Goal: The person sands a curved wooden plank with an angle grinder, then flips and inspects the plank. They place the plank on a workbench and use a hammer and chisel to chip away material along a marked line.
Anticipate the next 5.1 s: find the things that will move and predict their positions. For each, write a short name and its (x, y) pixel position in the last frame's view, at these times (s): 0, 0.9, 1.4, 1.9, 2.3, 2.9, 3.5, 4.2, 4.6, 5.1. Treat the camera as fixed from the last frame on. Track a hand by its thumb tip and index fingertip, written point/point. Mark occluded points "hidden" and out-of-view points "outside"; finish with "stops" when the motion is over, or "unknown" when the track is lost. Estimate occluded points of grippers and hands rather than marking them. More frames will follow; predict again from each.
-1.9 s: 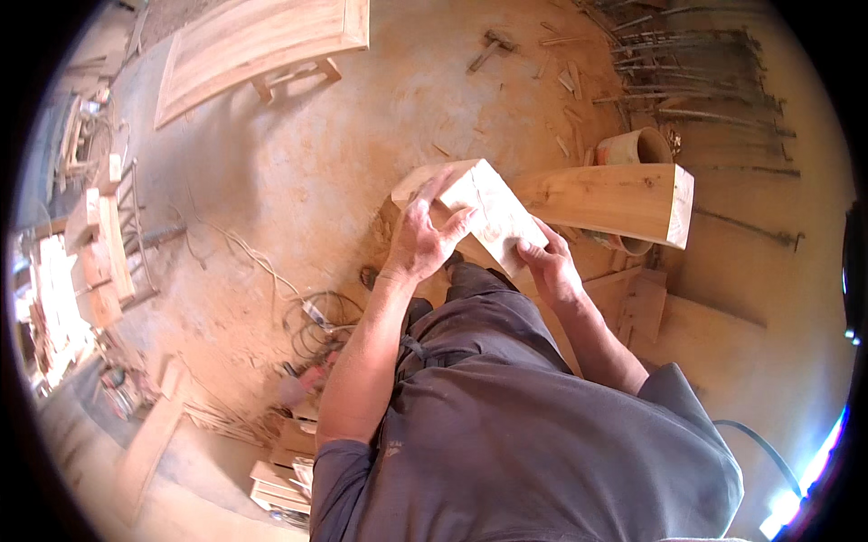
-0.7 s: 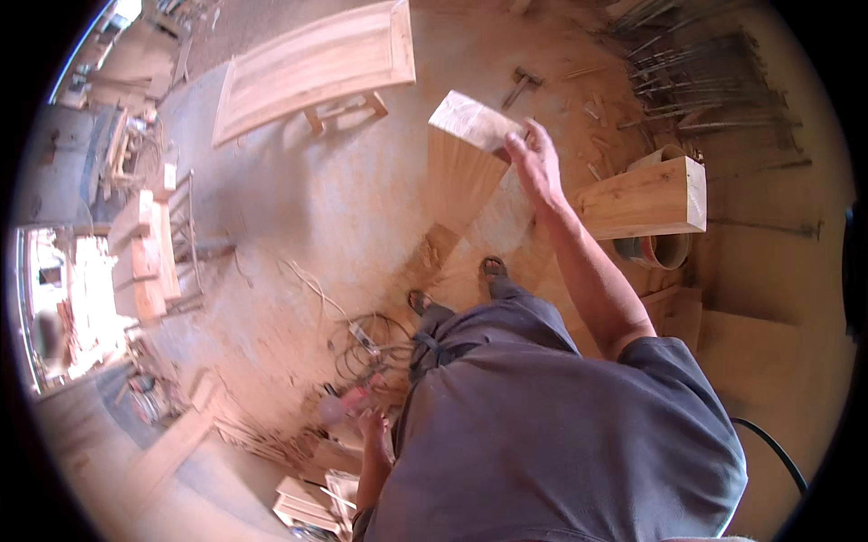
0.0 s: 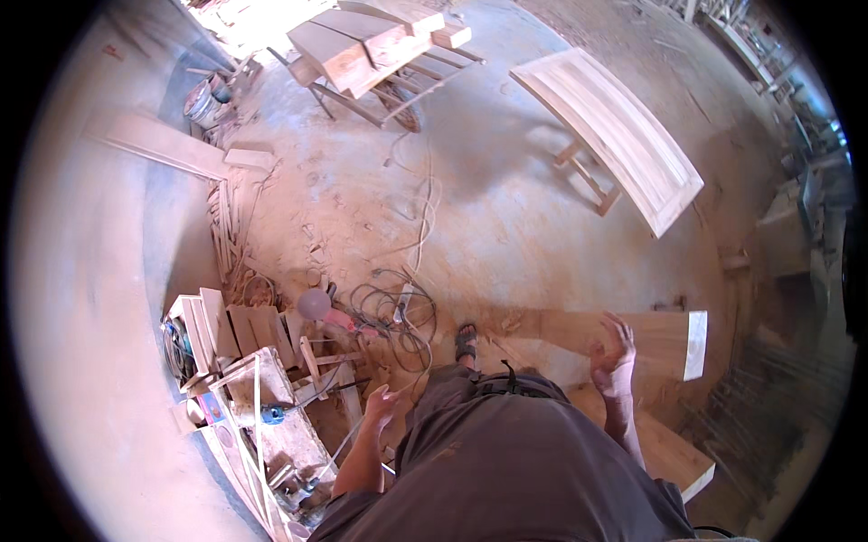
thick pale wooden beam: (396, 15) (396, 15) (396, 15) (396, 15) (390, 15) (390, 12) (419, 24) (428, 34) (432, 33) (436, 19)
left hand: (395, 397)/(391, 393) (401, 298)/(386, 290) (411, 135)/(402, 151) (428, 43)/(431, 58) (412, 43)/(417, 55) (419, 42)/(416, 50) (466, 77)/(459, 86) (467, 96)/(466, 97) (487, 92)/(485, 94) (503, 108)/(490, 122)
right hand: (599, 344)/(603, 320) (571, 215)/(569, 204) (564, 132)/(560, 125) (576, 108)/(573, 107) (535, 77)/(531, 78) (426, 29)/(426, 40) (482, 57)/(478, 72) (423, 26)/(415, 35) (416, 24)/(410, 32) (427, 27)/(421, 35)

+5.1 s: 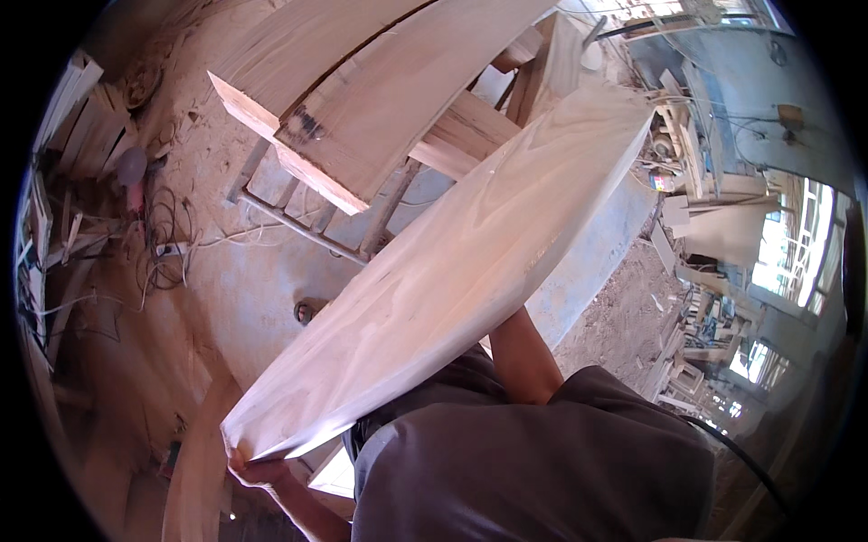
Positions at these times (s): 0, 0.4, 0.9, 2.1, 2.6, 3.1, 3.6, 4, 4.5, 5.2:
thick pale wooden beam: (454, 264) (422, 312) (265, 404) (234, 446) (144, 411) (140, 381) (175, 423) (173, 417) (186, 424) (186, 416)
left hand: (229, 451)/(231, 417) (248, 437)/(247, 409) outside (237, 530)/(249, 541) (128, 461)/(141, 476) (207, 440)/(186, 425) (299, 471)/(287, 462) (344, 480)/(338, 477) (326, 481)/(319, 477) (173, 468)/(160, 467)
right hand: (494, 197)/(477, 185) (457, 253)/(434, 236) (222, 442)/(220, 436) (226, 379)/(231, 376) (118, 451)/(114, 432) (92, 417)/(92, 402) (155, 479)/(145, 460) (147, 473)/(141, 452) (185, 466)/(184, 449) (442, 351)/(441, 340)

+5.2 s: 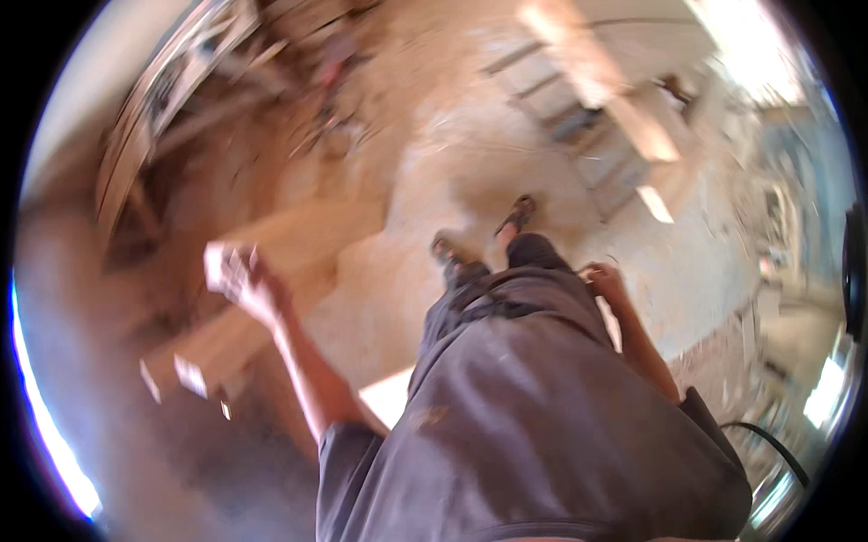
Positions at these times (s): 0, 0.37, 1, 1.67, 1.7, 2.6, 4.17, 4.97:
thick pale wooden beam: (292, 247) (300, 249) (370, 225) stops
left hand: (254, 260)/(237, 254) (243, 277)/(214, 277) (592, 129)/(589, 105) (840, 232)/(840, 217) (843, 241)/(843, 226) unknown
right hand: (588, 273)/(587, 268) (586, 277)/(583, 274) (634, 291)/(634, 288) (660, 277)/(660, 272) (669, 268)/(669, 263) (723, 272)/(718, 268) (742, 166)/(735, 161) (696, 87)/(690, 85)

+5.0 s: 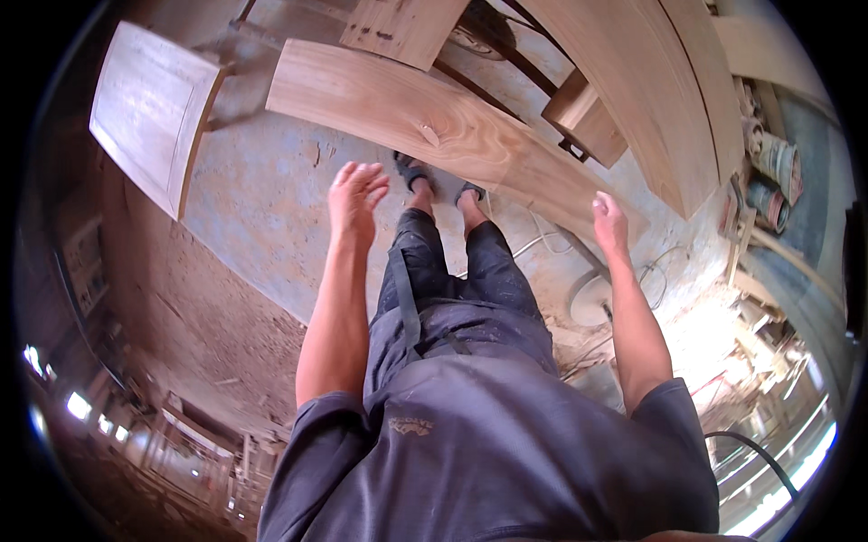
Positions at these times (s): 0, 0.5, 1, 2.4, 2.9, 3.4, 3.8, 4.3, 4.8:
cracked plank with swirling grain: (448, 133) (448, 133) (453, 137) (438, 166) (414, 223) (289, 191) (217, 134) (198, 44) outside
left hand: (363, 164)/(355, 158) (380, 128)/(392, 123) (418, 144)/(416, 135) (331, 134)/(339, 117) (281, 214)/(295, 179) (173, 208)/(192, 170) (118, 169)/(133, 138) (103, 62)/(130, 33) unknown
right hand: (597, 204)/(597, 196) (611, 183)/(612, 179) (612, 173)/(606, 178) (608, 201)/(604, 212) (624, 245)/(619, 255) (600, 224)/(600, 234) (564, 168)/(556, 189) (536, 152)/(544, 170) (484, 209)/(476, 219)

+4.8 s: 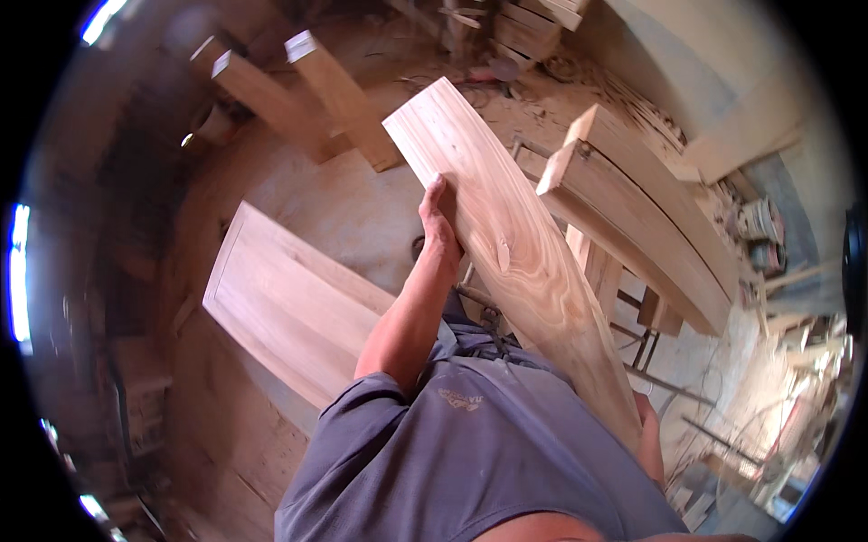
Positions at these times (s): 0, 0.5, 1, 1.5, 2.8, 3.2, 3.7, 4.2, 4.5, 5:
cracked plank with swirling grain: (518, 255) (486, 215) (455, 171) (453, 115) (389, 8) outside outside outside outside outside
left hand: (441, 176)/(459, 171) (419, 115)/(440, 124) (386, 83)/(409, 90) (395, 52)/(416, 54) (334, 13)/(344, 10) (284, 24)/(291, 24) (277, 17)/(285, 18) outside outside outside
right hand: (628, 391)/(619, 398) (579, 419)/(567, 429) (562, 391)/(550, 403) (596, 304)/(588, 320) outside/(530, 3) outside outside outside outside outside

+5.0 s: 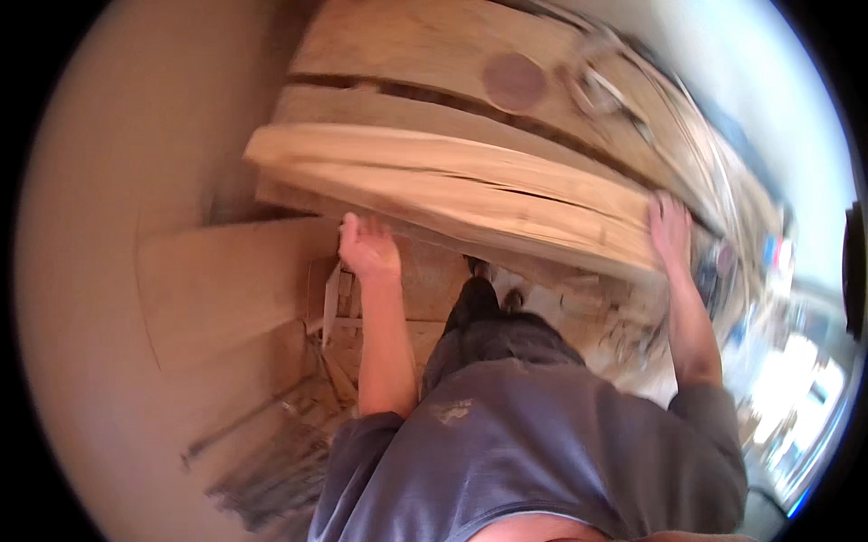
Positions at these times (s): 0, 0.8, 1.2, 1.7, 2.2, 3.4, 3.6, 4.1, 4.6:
cracked plank with swirling grain: (468, 190) (553, 272) stops
left hand: (353, 210)/(354, 201) (471, 212)/(468, 169) (518, 224)/(536, 191) (472, 231)/(501, 208) (433, 212)/(471, 202) (433, 212)/(464, 198) (432, 220)/(466, 202) stops
right hand: (656, 208)/(658, 204) (517, 393)/(523, 386) (412, 414)/(412, 413) (399, 410)/(402, 406) (408, 421)/(405, 417) (395, 421)/(394, 417) (396, 422)/(393, 419) (400, 431)/(399, 427) (404, 434)/(404, 429)

